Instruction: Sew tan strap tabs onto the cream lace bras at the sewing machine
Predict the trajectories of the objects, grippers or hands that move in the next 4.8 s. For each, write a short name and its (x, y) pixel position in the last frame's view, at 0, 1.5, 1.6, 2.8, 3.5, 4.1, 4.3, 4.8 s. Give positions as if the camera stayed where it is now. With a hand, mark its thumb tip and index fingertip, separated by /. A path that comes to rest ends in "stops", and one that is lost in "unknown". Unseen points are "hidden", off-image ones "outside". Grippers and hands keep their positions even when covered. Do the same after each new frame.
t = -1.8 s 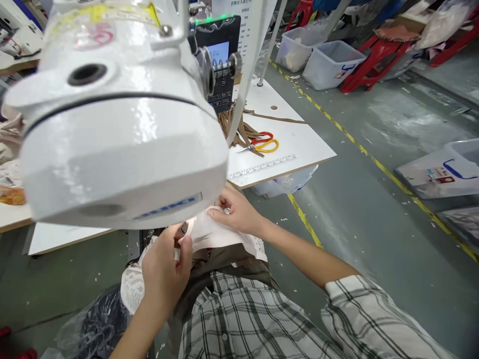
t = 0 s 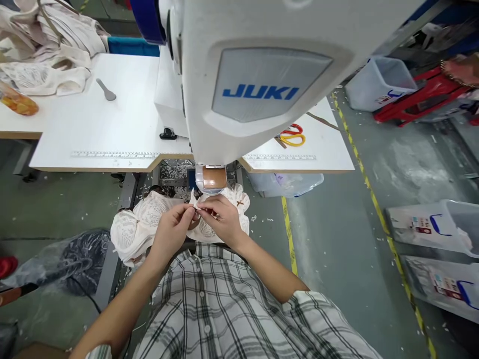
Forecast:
cream lace bra with tan straps: (219, 213) (234, 213) (234, 211) hidden (222, 213) (222, 207) stops
red and yellow handled scissors: (289, 136) (314, 145) (335, 132) (228, 227) (236, 231) (224, 226) (225, 225) (228, 224)
right hand: (201, 209)/(197, 206) (307, 152)/(304, 140) (329, 138)/(321, 125) (225, 242)/(223, 216) (236, 238)/(233, 217) (224, 233)/(219, 214) (229, 230)/(223, 215) (226, 236)/(222, 213)

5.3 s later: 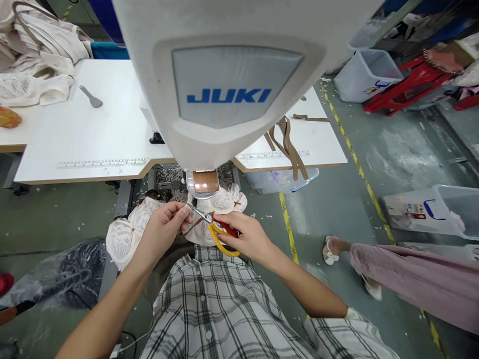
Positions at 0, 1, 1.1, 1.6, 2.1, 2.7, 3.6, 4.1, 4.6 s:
cream lace bra with tan straps: (214, 210) (222, 203) (230, 211) (227, 202) (223, 190) (224, 189) (221, 191) stops
red and yellow handled scissors: (218, 229) (281, 128) stops
left hand: (191, 206)/(190, 218) (203, 213)/(195, 221) (217, 218)/(206, 228) (206, 195)/(205, 188) (198, 186)/(198, 176) (199, 185)/(199, 177) (197, 186)/(196, 179) (192, 186)/(191, 180) (190, 186)/(193, 179)
right hand: (219, 234)/(212, 218) (222, 234)/(215, 215) (220, 248)/(207, 219) (221, 166)/(224, 169) (212, 154)/(210, 153) (211, 152)/(213, 154) (215, 153)/(212, 154) (216, 155)/(211, 156) (220, 159)/(218, 159)

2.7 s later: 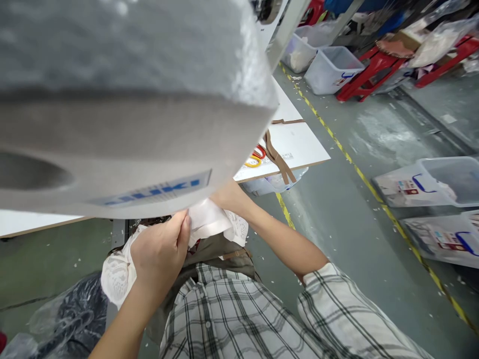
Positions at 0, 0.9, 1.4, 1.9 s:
left hand: (184, 220)/(184, 210) (182, 222)/(180, 213) (176, 224)/(176, 214) (174, 225)/(176, 215)
right hand: (191, 184)/(194, 185) (194, 185)/(192, 185) (195, 187)/(192, 187) (200, 192)/(199, 189)

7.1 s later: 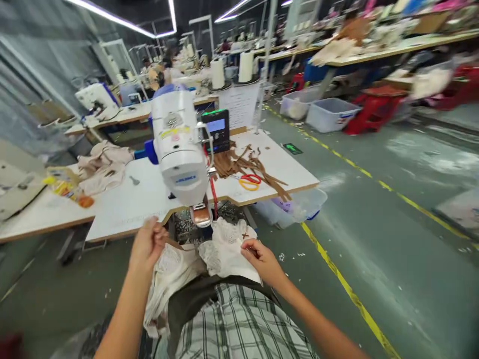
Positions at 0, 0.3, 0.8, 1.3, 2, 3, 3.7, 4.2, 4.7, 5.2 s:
cream lace bra with tan straps: (227, 251) (222, 238) (220, 232) (221, 235) (217, 229) (214, 234) (215, 232) stops
left hand: (164, 214)/(170, 216) (220, 254)/(218, 260) (218, 246)/(217, 259) unknown
right hand: (240, 249)/(240, 250) (217, 251)/(216, 244) (218, 246)/(215, 247) (223, 233)/(222, 234) (222, 253)/(221, 251) (219, 243)/(219, 244) (222, 242)/(221, 243) (227, 242)/(226, 238) (224, 242)/(223, 244) (223, 239)/(223, 241)

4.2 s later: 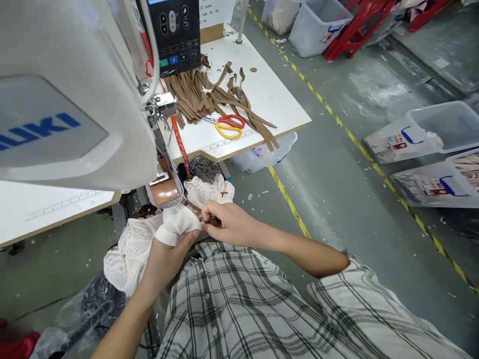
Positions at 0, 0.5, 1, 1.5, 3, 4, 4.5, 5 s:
cream lace bra with tan straps: (191, 212) (193, 212) (190, 215) (169, 241) (148, 210) (158, 208) (164, 206) (162, 205)
left hand: (198, 228)/(198, 217) (199, 226)/(196, 218) (199, 221)/(196, 220) (98, 280)/(132, 217) (177, 220)/(168, 193) (173, 212)/(161, 190) (175, 209)/(158, 188) (175, 208)/(158, 187)
right hand: (208, 227)/(206, 223) (203, 228)/(202, 228) (201, 225)/(202, 227) (181, 237)/(177, 238) (176, 186)/(167, 189) unknown

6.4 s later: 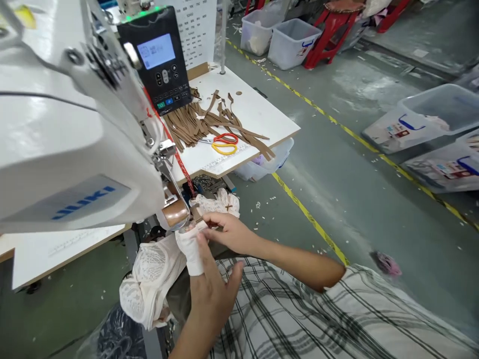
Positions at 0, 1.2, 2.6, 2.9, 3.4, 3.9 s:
cream lace bra with tan straps: (201, 227) (206, 231) (189, 233) (195, 234) (192, 235) (189, 236)
red and yellow handled scissors: (222, 143) (222, 143) (236, 226) (216, 253) (222, 254) (202, 260)
left hand: (232, 260)/(198, 237) (197, 247)/(201, 259) (176, 243)/(182, 249) (181, 245)/(185, 256) (176, 250)/(185, 253) (175, 250)/(181, 260)
right hand: (200, 233)/(200, 231) (207, 242)/(197, 236) (240, 224)/(230, 211) (224, 256)/(215, 241) (231, 256)/(218, 244) (216, 267)/(202, 248)

